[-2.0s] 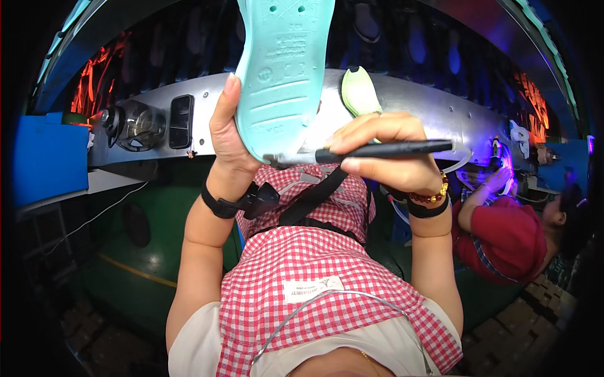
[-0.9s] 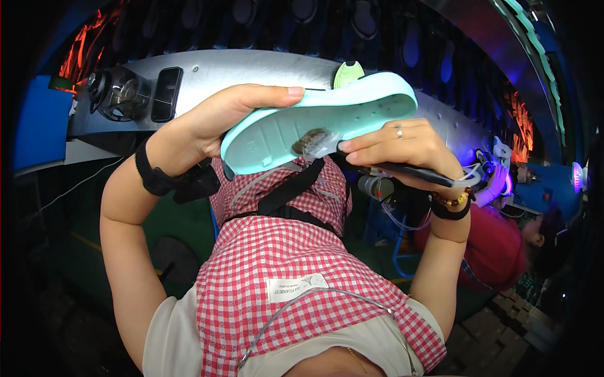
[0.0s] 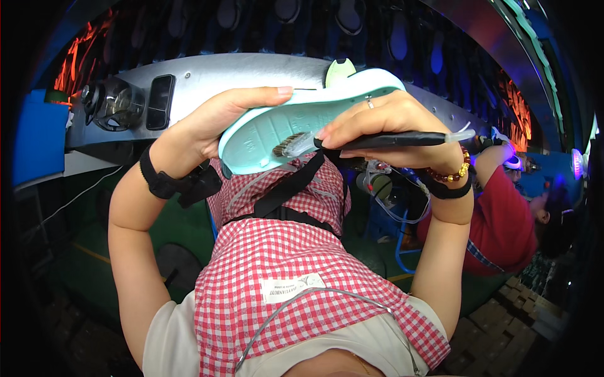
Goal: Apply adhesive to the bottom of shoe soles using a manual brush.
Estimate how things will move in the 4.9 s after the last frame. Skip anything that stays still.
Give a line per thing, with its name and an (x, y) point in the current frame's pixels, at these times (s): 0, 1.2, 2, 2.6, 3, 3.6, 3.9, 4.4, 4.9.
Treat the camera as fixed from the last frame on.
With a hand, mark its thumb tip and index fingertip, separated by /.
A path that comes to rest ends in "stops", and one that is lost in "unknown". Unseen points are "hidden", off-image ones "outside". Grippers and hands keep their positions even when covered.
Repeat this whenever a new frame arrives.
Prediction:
turquoise shoe sole: (307, 121) (340, 96) (309, 84) outside hidden hidden hidden hidden hidden
black-handled glue brush: (363, 141) (354, 128) (342, 120) (379, 119) (381, 125) (383, 133) (383, 137) (370, 118) (386, 111)
left hand: (287, 90)/(307, 104) (291, 83)/(318, 92) (278, 78)/(303, 82) unknown
right hand: (351, 167)/(336, 155) (347, 131)/(342, 117) (333, 110)/(337, 93) (377, 127)/(374, 122) (361, 132)/(355, 119) (366, 112)/(367, 103) (367, 123)/(372, 109) (376, 102)/(384, 95) (396, 110)/(403, 105)

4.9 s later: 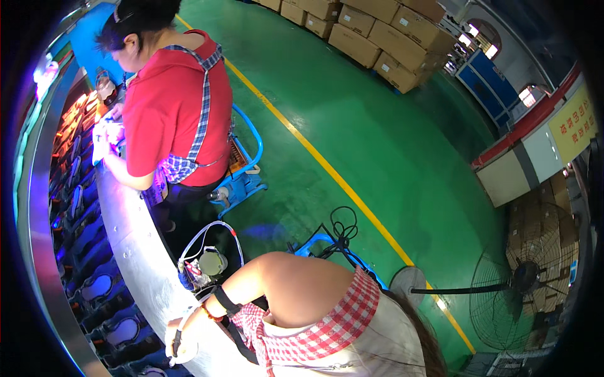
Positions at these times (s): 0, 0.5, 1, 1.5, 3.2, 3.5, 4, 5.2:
turquoise shoe sole: hidden hidden outside (221, 376) outside outside outside outside
black-handled glue brush: (176, 341) (176, 346) (187, 360) outside outside outside outside outside
left hand: (171, 304)/(159, 282) (178, 354)/(167, 328) outside outside outside outside outside outside
right hand: (169, 336)/(161, 332) (172, 336)/(163, 332) (193, 363)/(187, 366) outside outside outside outside outside

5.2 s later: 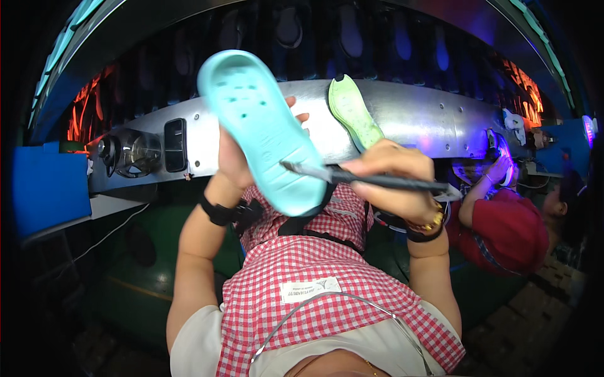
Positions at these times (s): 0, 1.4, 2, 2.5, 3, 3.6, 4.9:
turquoise shoe sole: (264, 132) (235, 111) (267, 81) (276, 80) (327, 112) (311, 147) outside
black-handled glue brush: (363, 178) (345, 168) (335, 176) (348, 177) (349, 177) (377, 195) (401, 133)
left hand: (226, 109)/(277, 102) (160, 116)/(239, 65) (206, 113)/(271, 82) (213, 106)/(264, 80) (276, 97)/(309, 103) (284, 128)/(303, 134) outside
right hand: (358, 193)/(354, 174) (342, 184)/(334, 169) (329, 182)/(319, 163) (339, 180)/(328, 164) (342, 191)/(331, 179) (369, 190)/(354, 187) (410, 136)/(401, 121)

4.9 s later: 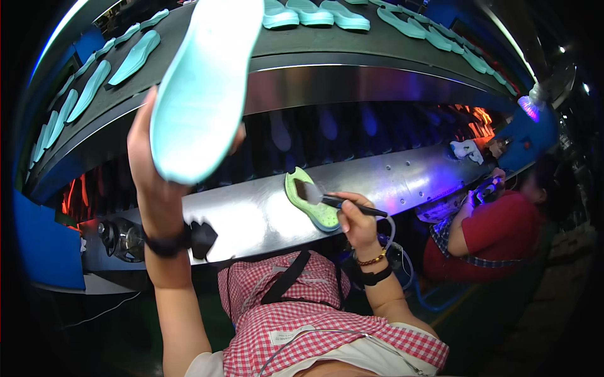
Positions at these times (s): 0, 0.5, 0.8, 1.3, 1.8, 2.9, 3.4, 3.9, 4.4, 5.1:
turquoise shoe sole: (206, 85) (200, 17) (200, 17) hidden hidden hidden hidden hidden hidden hidden
turquoise shoe sole: hidden hidden (264, 1) (308, 48) (246, 182) (259, 223) (238, 208) (216, 202) (265, 186) (279, 234)
black-handled glue brush: (342, 203) (337, 202) (342, 209) (352, 206) (349, 200) (300, 210) (301, 249) (301, 242) (307, 254) (315, 253)
left hand: (162, 100)/(211, 83) (290, 28)/(283, 7) (270, 25)/(273, 13) (317, 34)/(301, 23) (182, 200)/(253, 199) (218, 208)/(261, 197) (201, 205)/(244, 184) (165, 211)/(212, 168) (220, 204)/(258, 192) (249, 223)/(273, 225)
right hand: (349, 203)/(340, 194) (340, 202)/(334, 195) (347, 209)/(339, 203) (346, 208)/(343, 196) (348, 198)/(345, 192) (292, 218)/(286, 210) (296, 262)/(285, 251) (300, 253)/(290, 242) (308, 263)/(295, 254) (319, 260)/(308, 255)

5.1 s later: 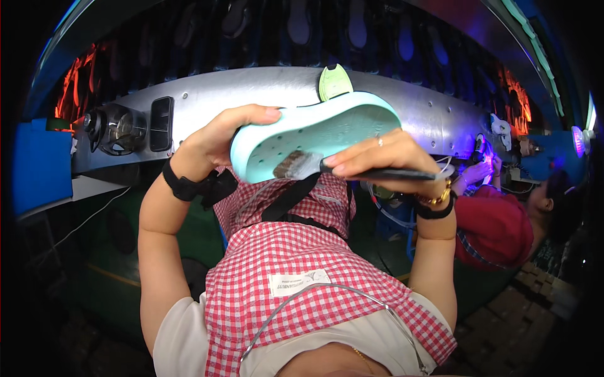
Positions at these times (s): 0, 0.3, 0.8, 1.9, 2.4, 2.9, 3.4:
turquoise shoe sole: (311, 135) (293, 129) (250, 104) (233, 94) (256, 66) (268, 53) (317, 112)
black-handled glue brush: (354, 171) (359, 174) (368, 177) (331, 174) (330, 150) (337, 134) (357, 165)
left hand: (277, 110)/(303, 121) (243, 119)/(267, 112) (192, 104)/(233, 82) (163, 89)/(240, 50) (203, 87)/(265, 62) (207, 68)/(263, 53) (282, 85)/(308, 101)
right hand: (356, 182)/(346, 171) (358, 180)/(349, 173) (366, 189)/(367, 171) (325, 191)/(314, 175) (325, 152)/(317, 135) (328, 154)/(317, 138) (346, 174)/(333, 168)

